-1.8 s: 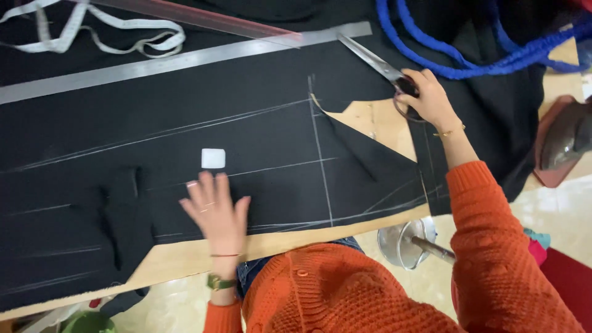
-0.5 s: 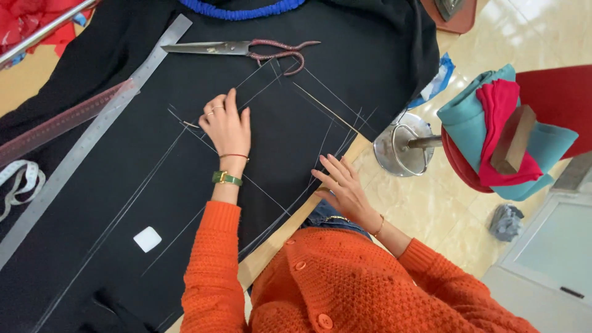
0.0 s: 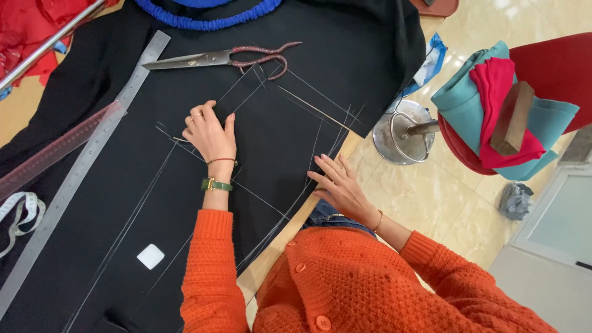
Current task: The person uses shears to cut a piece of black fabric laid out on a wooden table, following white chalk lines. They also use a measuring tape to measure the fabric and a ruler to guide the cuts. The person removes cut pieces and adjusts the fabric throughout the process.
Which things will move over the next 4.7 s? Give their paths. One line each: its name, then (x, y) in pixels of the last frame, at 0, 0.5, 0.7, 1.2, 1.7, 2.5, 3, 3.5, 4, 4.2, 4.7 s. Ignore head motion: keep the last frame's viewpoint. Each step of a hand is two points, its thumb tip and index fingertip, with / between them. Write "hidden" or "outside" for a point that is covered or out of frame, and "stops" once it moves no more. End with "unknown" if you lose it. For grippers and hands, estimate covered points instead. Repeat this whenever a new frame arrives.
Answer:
left hand: (231, 117)/(214, 106) (231, 117)/(223, 115) (234, 116)/(225, 115) (232, 116)/(224, 113) (299, 142)/(297, 126) (346, 155)/(343, 126) (345, 157)/(341, 127) (346, 154)/(338, 123) (312, 160)/(288, 134) (272, 195)/(241, 178) (212, 315)/(177, 322)
right hand: (310, 192)/(305, 173) (319, 184)/(313, 177) (324, 178)/(318, 172) (321, 181)/(318, 173) (355, 132)/(355, 121) (352, 119)/(353, 109) (350, 125)/(351, 116) (344, 126)/(343, 115) (346, 120)/(343, 118) (336, 124)/(332, 120) (118, 236)/(106, 235)

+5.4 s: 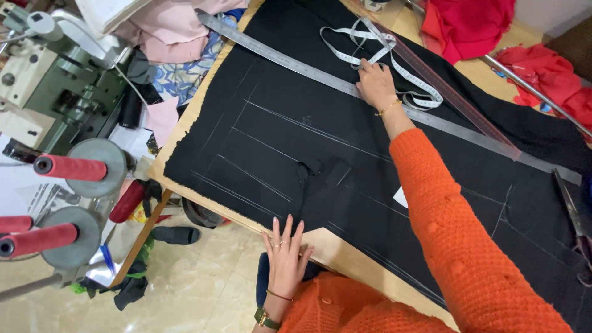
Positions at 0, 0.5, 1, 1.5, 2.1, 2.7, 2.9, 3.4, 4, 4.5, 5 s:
white measuring tape: (381, 57) (342, 114) (348, 184) (384, 198) (405, 204) (412, 206) (417, 209) (429, 203) (411, 220) (446, 234) (437, 239)
left hand: (311, 247)/(302, 222) (344, 221)/(314, 185) (436, 277)/(433, 268) (460, 292)/(448, 288) (464, 291)/(454, 288) (461, 293)/(453, 291) (474, 297)/(472, 293) (514, 294)/(518, 309) (340, 147)/(338, 136) (507, 313)/(507, 307) (411, 221)/(407, 223)
right hand: (356, 84)/(361, 73) (389, 262)/(352, 251) (498, 280)/(506, 269) outside outside outside outside (472, 318)/(474, 314) (548, 322)/(548, 325) (503, 313)/(509, 312) outside

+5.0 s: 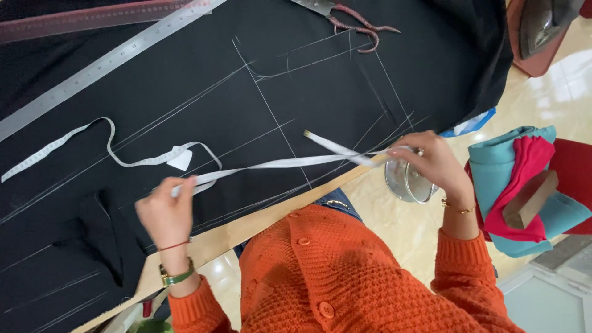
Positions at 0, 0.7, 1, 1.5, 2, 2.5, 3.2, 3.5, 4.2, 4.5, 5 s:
white measuring tape: (217, 174) (206, 180) (210, 180) (205, 182) (206, 181) (206, 183) (205, 182) (206, 181) (206, 183) stops
left hand: (192, 180)/(189, 187) (304, 175)/(302, 177) (295, 179)/(288, 188) (298, 176)/(290, 182) (298, 178)/(289, 184) (297, 178)/(290, 182) (298, 177)/(289, 182) (298, 177)/(289, 182) (299, 177)/(290, 183) (297, 178)/(289, 184) (288, 171)/(282, 176)
right hand: (384, 154)/(383, 152) (359, 159)/(360, 159) (392, 136)/(394, 133) (397, 121)/(409, 110) (382, 137)/(397, 121) (385, 136)/(399, 120) (381, 137)/(399, 120) (380, 137)/(397, 119) (382, 137)/(399, 120) (381, 137)/(400, 119) (361, 136)/(370, 114)

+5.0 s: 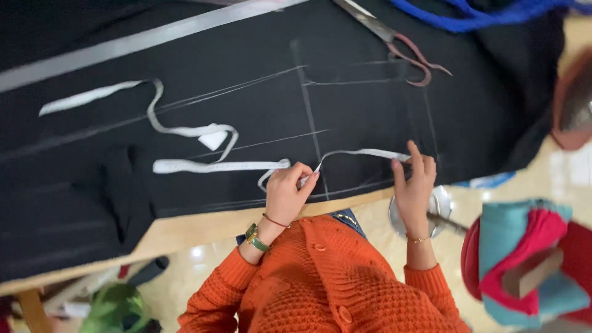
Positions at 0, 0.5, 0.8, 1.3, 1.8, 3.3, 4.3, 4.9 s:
white measuring tape: (227, 166) (179, 165) (132, 178) (125, 160) (132, 161) stops
white square tailor's chalk: (213, 138) (213, 138) (213, 138) (230, 135) (234, 132) (248, 119) (286, 141) (272, 144)
left hand: (317, 176)/(309, 179) (117, 225)/(134, 244) (55, 232)/(71, 238) (184, 162)/(171, 152) (219, 153)/(203, 129) (225, 150)/(218, 127) (220, 152)/(214, 133) (138, 233)/(126, 222)
right hand: (393, 162)/(409, 144) (251, 127)/(244, 125) (229, 139)/(215, 123) (233, 145)/(232, 124) (230, 134)/(233, 122) (238, 119)/(243, 113) (278, 140)/(280, 132) (241, 122)/(241, 108)

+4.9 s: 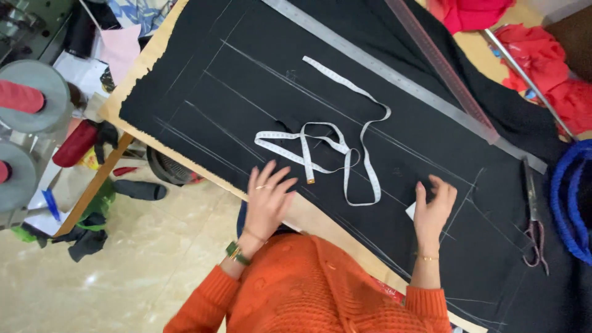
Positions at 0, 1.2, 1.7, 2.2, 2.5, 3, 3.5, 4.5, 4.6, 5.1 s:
large tailor's shears: (534, 218) (534, 218) (534, 218) (442, 232) (370, 229) (222, 201) (210, 200) (81, 166) (75, 160) outside
chalk-marked black fabric: (416, 176) (416, 176) (416, 176) (416, 176) (416, 176) (388, 157) (376, 152) (361, 150) (358, 152) (353, 153)
left hand: (294, 193)/(296, 179) (268, 198)/(242, 185) (252, 167)/(226, 150) (221, 167)/(207, 146) (213, 154)/(193, 139) (199, 143)/(194, 140) (136, 131)/(136, 131) (145, 121)/(146, 108) (137, 117)/(137, 100) (134, 111)/(138, 92)

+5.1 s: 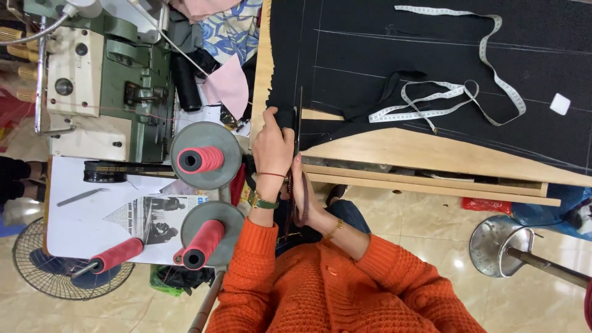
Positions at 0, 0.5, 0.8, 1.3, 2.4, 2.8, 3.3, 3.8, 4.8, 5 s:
large tailor's shears: (298, 155) (287, 152) (286, 156) hidden (280, 157) (295, 147) (298, 137) (306, 130) (297, 110) (297, 110)
chalk-marked black fabric: (495, 74) (489, 76) (490, 74) (478, 77) (489, 78) (499, 81) (504, 79) stops
left hand: (284, 131)/(277, 113) (280, 133)/(279, 125) (280, 133)/(279, 127) (300, 108)/(300, 95) (269, 112)/(273, 92) (271, 112)/(275, 98) (270, 115)/(276, 98) (278, 120)/(275, 98) (270, 117)/(275, 100) (270, 117)/(276, 100)
right hand: (296, 145)/(283, 154) (281, 163)/(281, 151) (285, 147)/(277, 148) (281, 153)/(270, 157) (279, 123)/(281, 133) (290, 138)/(282, 147) (293, 116)/(282, 139) (296, 109)/(283, 133) (300, 86)/(283, 112) (300, 88)/(287, 114)

